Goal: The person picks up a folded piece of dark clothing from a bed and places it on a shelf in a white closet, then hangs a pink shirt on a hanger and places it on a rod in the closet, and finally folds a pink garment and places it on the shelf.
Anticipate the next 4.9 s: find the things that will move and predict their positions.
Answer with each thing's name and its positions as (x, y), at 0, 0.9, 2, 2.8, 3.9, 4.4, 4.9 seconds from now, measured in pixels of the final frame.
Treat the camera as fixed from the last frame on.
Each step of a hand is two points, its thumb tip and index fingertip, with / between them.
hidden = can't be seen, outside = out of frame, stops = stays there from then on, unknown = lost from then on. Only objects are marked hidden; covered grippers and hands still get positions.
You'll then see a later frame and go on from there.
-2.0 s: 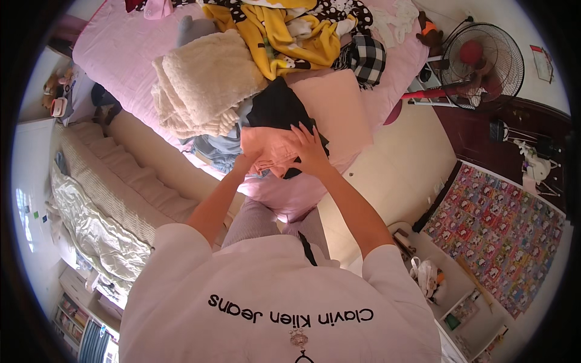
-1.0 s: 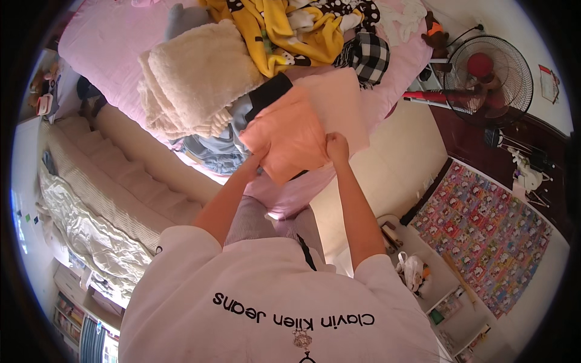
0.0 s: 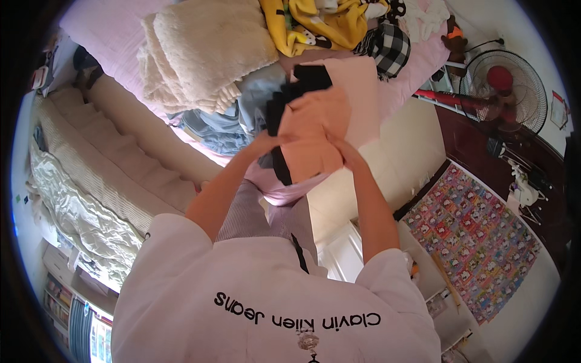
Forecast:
stack of folded peach and dark clothes: (309, 127) (351, 252) (312, 322) (323, 328) (264, 352) (252, 355) (244, 354)
left hand: (294, 140)/(289, 135) (341, 273)/(352, 245) (320, 322)/(341, 309) (337, 327)/(339, 322) (282, 354)/(279, 354) (267, 356)/(265, 358) (255, 356)/(253, 356)
right hand: (329, 136)/(320, 135) (348, 274)/(342, 249) (297, 330)/(300, 317) (312, 333)/(310, 324) (257, 346)/(256, 344) (249, 349)/(246, 348) (242, 351)/(238, 348)

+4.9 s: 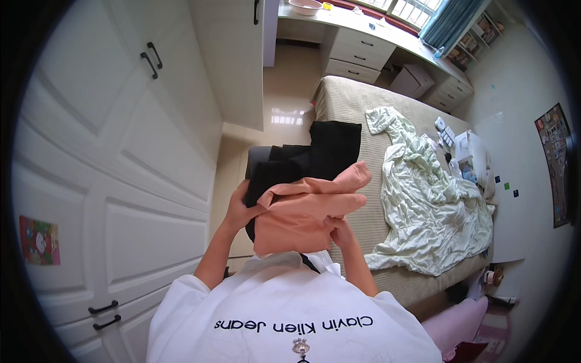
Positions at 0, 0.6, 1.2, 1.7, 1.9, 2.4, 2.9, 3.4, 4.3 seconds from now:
stack of folded peach and dark clothes: (304, 192) (339, 94) (336, 59) (311, 24) (304, 20) (291, 4) (270, 1) outside outside
left hand: (269, 205)/(262, 183) (319, 92)/(309, 85) (321, 51)/(315, 48) (298, 20)/(292, 19) (292, 17)/(286, 17) (280, 3)/(274, 6) (262, 2)/(253, 5) outside outside
right hand: (324, 219)/(321, 203) (358, 108)/(353, 104) (352, 66)/(348, 67) (325, 27)/(322, 30) (318, 21)/(315, 24) (303, 3)/(299, 6) outside/(277, 3) outside outside

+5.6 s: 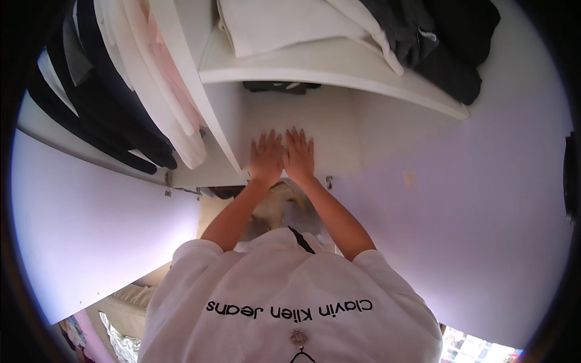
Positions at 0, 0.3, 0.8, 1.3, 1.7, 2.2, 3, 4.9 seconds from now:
left hand: (280, 156)/(279, 134) (279, 173)/(278, 150) (278, 242)/(276, 226) (242, 276)/(226, 266) (201, 305)/(183, 303) (178, 326)/(165, 325) (120, 306)/(110, 303) (63, 274)/(61, 272)
right hand: (284, 150)/(290, 132) (283, 167)/(289, 147) (275, 249)/(269, 230) (244, 276)/(229, 264) (203, 305)/(184, 301) (183, 323)/(169, 322) (123, 304)/(113, 301) (63, 273)/(59, 269)

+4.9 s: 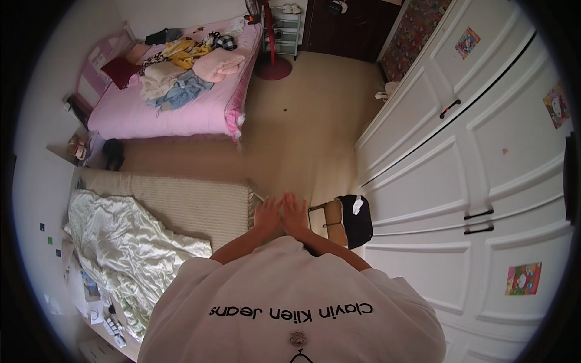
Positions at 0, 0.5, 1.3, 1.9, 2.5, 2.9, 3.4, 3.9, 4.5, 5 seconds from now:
left hand: (279, 215)/(281, 201) (289, 172)/(290, 160) (266, 110)/(264, 101) (265, 79)/(261, 75) (260, 63)/(253, 59) (249, 53)/(242, 50) (235, 67)/(229, 74) (228, 70)/(234, 80) (211, 67)/(214, 70) (199, 85)/(196, 91)
right hand: (281, 216)/(285, 196) (290, 172)/(294, 159) unknown

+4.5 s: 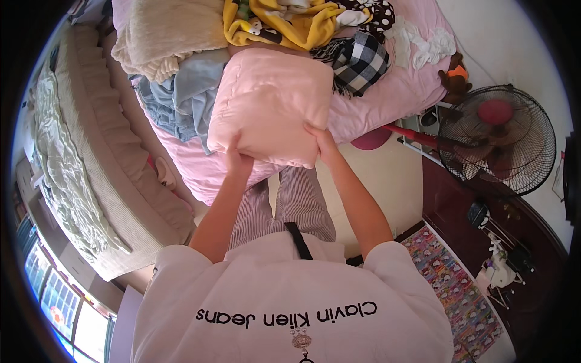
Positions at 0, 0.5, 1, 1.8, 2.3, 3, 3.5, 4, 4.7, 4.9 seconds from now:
folded pink quilt: (271, 107) (254, 110) (257, 112) (261, 153) (182, 208) (187, 297) (198, 332) (175, 332) (159, 333) (159, 334)
left hand: (238, 133)/(245, 128) (195, 133)/(187, 134) (231, 106)/(219, 99) (207, 162)/(228, 156) (179, 253)/(191, 227) (207, 320)/(201, 302) (219, 350)/(213, 338) (195, 348)/(191, 339) (179, 344)/(178, 336) (177, 345)/(175, 339)
right hand: (305, 124)/(303, 122) (266, 144)/(269, 142) (282, 131)/(284, 130) (297, 154)/(295, 141) (242, 231)/(217, 195) (188, 312)/(180, 298) (188, 334)/(181, 326) (162, 335)/(158, 325) (147, 338)/(144, 331) (148, 336)/(145, 331)

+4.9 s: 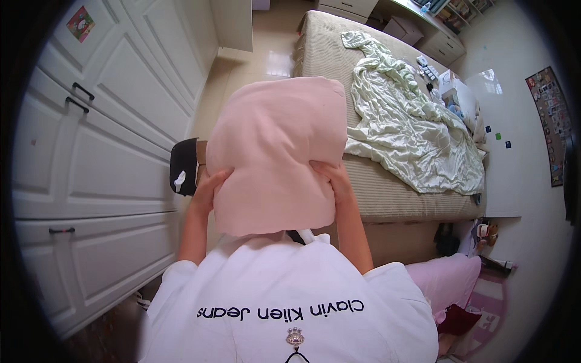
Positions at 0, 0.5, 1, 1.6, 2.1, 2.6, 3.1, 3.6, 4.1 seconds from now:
folded pink quilt: (277, 156) (242, 74) (266, 36) (299, 3) outside outside outside outside outside
left hand: (228, 170)/(231, 157) (199, 81)/(208, 78) (229, 35)/(236, 38) (268, 1)/(271, 6) outside outside outside outside outside
right hand: (314, 164)/(315, 148) (280, 79)/(281, 74) (300, 45)/(297, 45) (326, 8)/(324, 8) outside outside outside outside outside

